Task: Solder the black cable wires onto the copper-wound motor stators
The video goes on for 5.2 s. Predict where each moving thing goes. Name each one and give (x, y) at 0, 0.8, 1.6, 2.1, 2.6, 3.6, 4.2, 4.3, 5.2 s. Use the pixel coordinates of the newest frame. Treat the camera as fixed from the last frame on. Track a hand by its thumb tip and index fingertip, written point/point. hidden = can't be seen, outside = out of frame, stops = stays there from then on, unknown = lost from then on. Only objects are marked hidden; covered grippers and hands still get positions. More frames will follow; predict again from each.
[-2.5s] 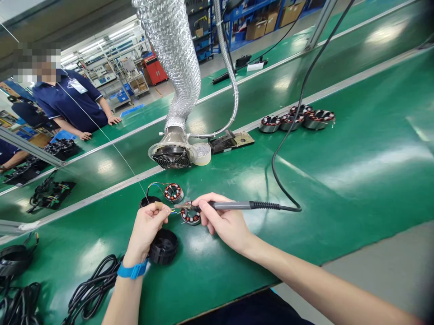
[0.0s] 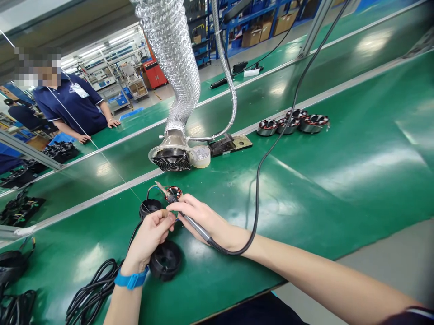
gray soldering iron: (190, 221) (231, 216) (231, 208) (207, 218) (205, 220) (202, 223) (240, 240) (248, 248) (248, 238)
right hand: (185, 219)/(167, 210) (197, 208)/(195, 220) (202, 201)/(198, 212) (189, 208)/(181, 204) unknown

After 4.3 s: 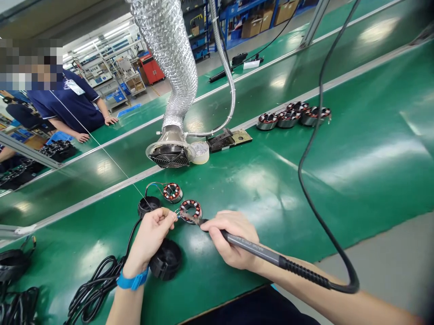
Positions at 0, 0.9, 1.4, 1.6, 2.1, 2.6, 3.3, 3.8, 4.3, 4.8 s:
gray soldering iron: (245, 245) (245, 235) (245, 234) (246, 235) (250, 230) (268, 238) (272, 240) (303, 196) (289, 106) (248, 116)
copper-wound motor stator: (191, 212) (191, 212) (191, 212) (191, 212) (191, 212) (191, 212) (191, 212) (191, 212) (186, 205) (158, 163)
black cable with round motor housings: (165, 260) (165, 260) (165, 260) (165, 260) (165, 260) (165, 260) (165, 260) (165, 260) (152, 209) (131, 174)
thin silver solder wire: (105, 151) (107, 153) (106, 153) (106, 153) (86, 141) (87, 148) (94, 130) (118, 161) hidden hidden
left hand: (180, 212)/(175, 224) (179, 211)/(174, 223) (178, 210)/(174, 222) (178, 211)/(174, 222) (181, 217)/(175, 225) (175, 212)/(168, 221) (181, 207)/(172, 218) (163, 193)/(162, 196) (190, 206)/(184, 193) unknown
right hand: (211, 224)/(202, 230) (212, 218)/(202, 224) (212, 216)/(203, 223) (212, 215)/(203, 221) (218, 211)/(210, 214) (228, 214)/(218, 218) (230, 217)/(222, 220) (270, 181)/(264, 170) (286, 93)/(266, 111) (240, 114)/(237, 117)

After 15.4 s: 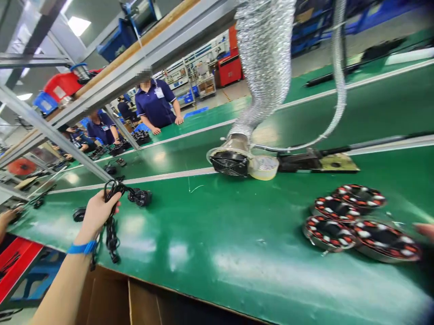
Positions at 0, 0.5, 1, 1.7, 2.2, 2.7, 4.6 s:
gray soldering iron: (346, 148) (346, 148) (346, 148) (346, 148) outside outside (262, 216)
black cable with round motor housings: (125, 196) (163, 236) (162, 215) (167, 208) (172, 208) (187, 220) (176, 223)
copper-wound motor stator: (329, 234) (329, 234) (329, 234) (329, 234) (329, 234) (329, 234) (240, 212)
left hand: (123, 192)/(119, 196) (150, 243)/(143, 241) (143, 224)/(140, 216) (174, 173)/(171, 171) (182, 179)/(180, 182) (210, 209)/(198, 211) (237, 207)/(230, 212)

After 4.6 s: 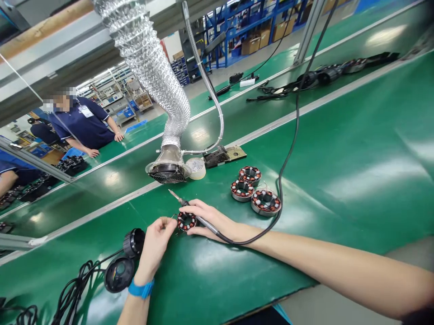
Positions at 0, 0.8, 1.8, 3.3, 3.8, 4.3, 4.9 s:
gray soldering iron: (200, 219) (200, 221) (198, 222) (181, 223) (183, 221) (181, 223) (185, 223)
black cable with round motor housings: (120, 273) (120, 273) (115, 274) (120, 278) (150, 229) (138, 248) (116, 279)
thin silver solder wire: (95, 158) (95, 158) (111, 163) (110, 159) (126, 164) (117, 163) (104, 162)
left hand: (179, 220)/(177, 226) (177, 225)/(178, 232) (156, 237)/(162, 238) (164, 231)/(165, 225) (166, 232)/(166, 227) unknown
right hand: (188, 233)/(180, 212) (188, 232)/(179, 214) (185, 231)/(175, 214) (168, 228)/(157, 217) (169, 227)/(161, 212) (168, 229)/(161, 217) (167, 225)/(160, 217)

